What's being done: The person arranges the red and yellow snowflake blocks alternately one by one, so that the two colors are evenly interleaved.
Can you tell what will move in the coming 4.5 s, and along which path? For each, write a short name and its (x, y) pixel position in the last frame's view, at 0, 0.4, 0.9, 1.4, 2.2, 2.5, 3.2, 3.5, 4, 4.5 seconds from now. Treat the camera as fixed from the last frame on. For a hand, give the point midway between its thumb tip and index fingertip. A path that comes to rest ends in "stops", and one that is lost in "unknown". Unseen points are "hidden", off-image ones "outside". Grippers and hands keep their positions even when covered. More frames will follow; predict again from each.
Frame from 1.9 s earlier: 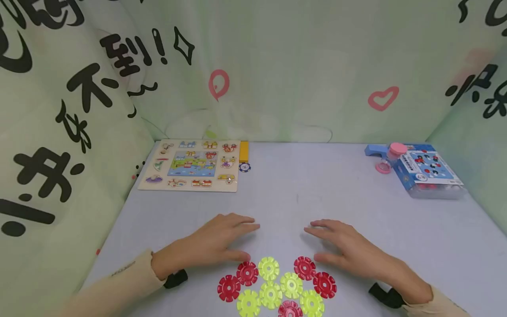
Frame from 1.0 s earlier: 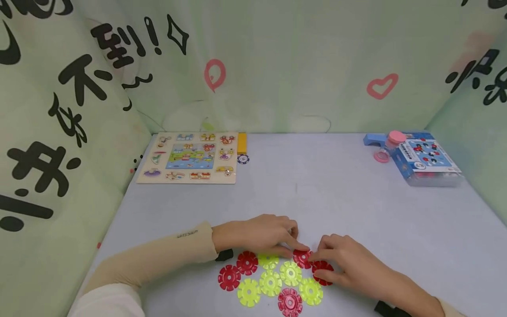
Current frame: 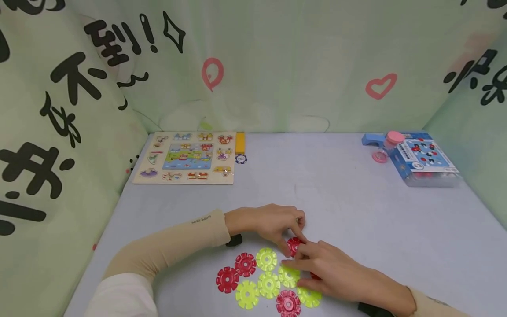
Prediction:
red snowflake block: (295, 247) (292, 243) (289, 239) (266, 219) (202, 197) (202, 197) (202, 197) (203, 198) (203, 198) (209, 197)
yellow snowflake block: (289, 275) (289, 275) (289, 276) (289, 276) (287, 275) (288, 274) (240, 203) (221, 197) stops
left hand: (304, 250) (299, 244) (299, 241) (274, 221) (213, 199) (213, 199) (213, 199) (213, 198) (214, 199) (231, 199)
right hand: (295, 275) (297, 273) (292, 276) (290, 276) (288, 272) (290, 273) (245, 207) (227, 200) (232, 204) (270, 254)

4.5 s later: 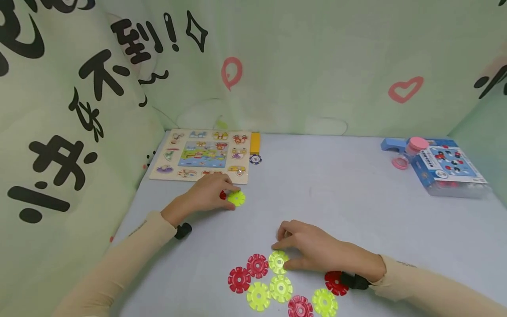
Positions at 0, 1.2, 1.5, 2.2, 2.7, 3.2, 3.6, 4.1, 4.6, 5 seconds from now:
red snowflake block: (257, 266) (257, 263) (259, 264) (257, 201) stops
yellow snowflake block: (279, 262) (279, 262) (279, 262) (279, 262) (279, 262) (281, 264) (280, 264) (281, 266) (284, 265) (275, 208)
left hand: (245, 200) (246, 199) (247, 200) (246, 200) (247, 200) (262, 201) stops
right hand: (284, 257) (259, 264) (263, 267) (262, 202) (261, 203) (283, 257) (285, 263) (285, 267) (286, 266) (280, 210)

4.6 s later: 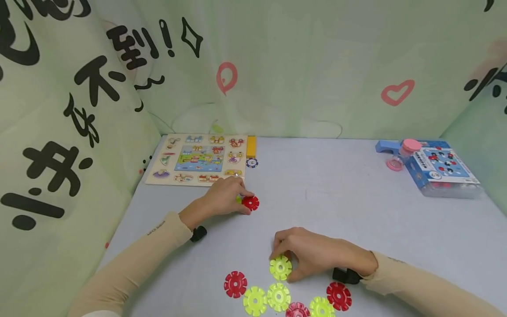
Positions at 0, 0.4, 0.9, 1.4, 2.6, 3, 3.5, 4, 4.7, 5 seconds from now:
yellow snowflake block: (280, 268) (272, 210) (268, 203) (274, 204) stops
red snowflake block: (338, 296) (338, 296) (338, 296) (338, 296) (339, 291) (309, 230) (286, 202) (287, 206) stops
left hand: (260, 204) (260, 204) (261, 204) (273, 205) (276, 205) (276, 205) (276, 205) (284, 206) (293, 207) (293, 207)
right hand: (283, 268) (276, 213) (275, 205) (327, 274) (333, 292) (311, 234) (289, 205) (290, 213) (280, 300) (279, 295)

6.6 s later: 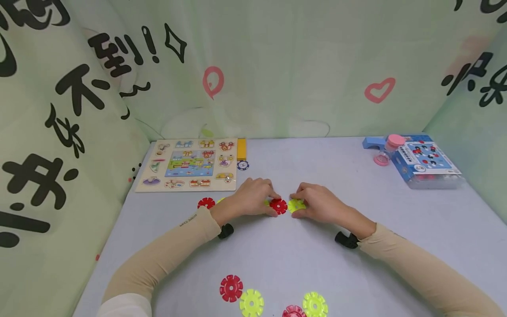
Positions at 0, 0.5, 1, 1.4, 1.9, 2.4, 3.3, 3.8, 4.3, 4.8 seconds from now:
red snowflake block: (231, 288) (231, 288) (231, 288) (232, 289) (230, 285) (285, 256) (314, 207) stops
yellow snowflake block: (252, 303) (252, 303) (252, 303) (252, 303) (252, 303) (252, 303) (252, 303) (252, 303) (247, 311) (245, 316)
left hand: (286, 206) (303, 206) (305, 208) (305, 209) (305, 209) (305, 208) (306, 208) (318, 208) stops
right hand: (297, 206) (288, 252) (238, 287) (238, 288) (235, 288) (287, 258) (315, 208) (271, 275) (254, 308) outside

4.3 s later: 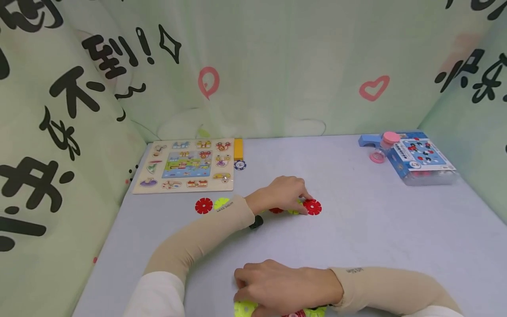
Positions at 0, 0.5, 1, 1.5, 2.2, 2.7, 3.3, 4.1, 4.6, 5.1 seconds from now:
yellow snowflake block: (245, 309) (243, 315) (262, 303) (337, 210) (330, 205) stops
red snowflake block: (295, 314) (295, 314) (295, 314) (295, 314) (295, 314) (295, 314) (293, 315) (305, 297) (355, 208) (349, 205)
left hand: (316, 206) (315, 206) (315, 206) (316, 207) (316, 206) (334, 207) (336, 208) stops
right hand: (252, 307) (250, 316) (266, 305) (338, 214) (332, 207) (297, 299) (292, 313) (305, 296) (354, 209) (349, 207)

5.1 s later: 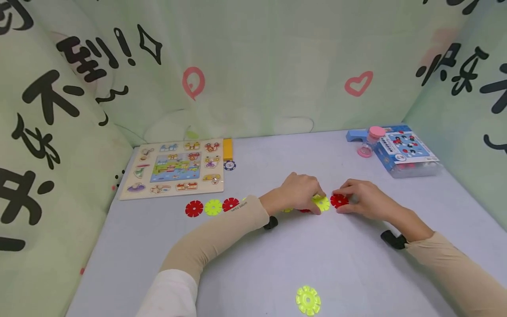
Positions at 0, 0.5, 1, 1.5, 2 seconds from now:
yellow snowflake block: (308, 299) (308, 299) (310, 308) (313, 313) (363, 220)
left hand: (330, 204) (341, 203) stops
right hand: (339, 202) (318, 267) (309, 306) (311, 316) (359, 224)

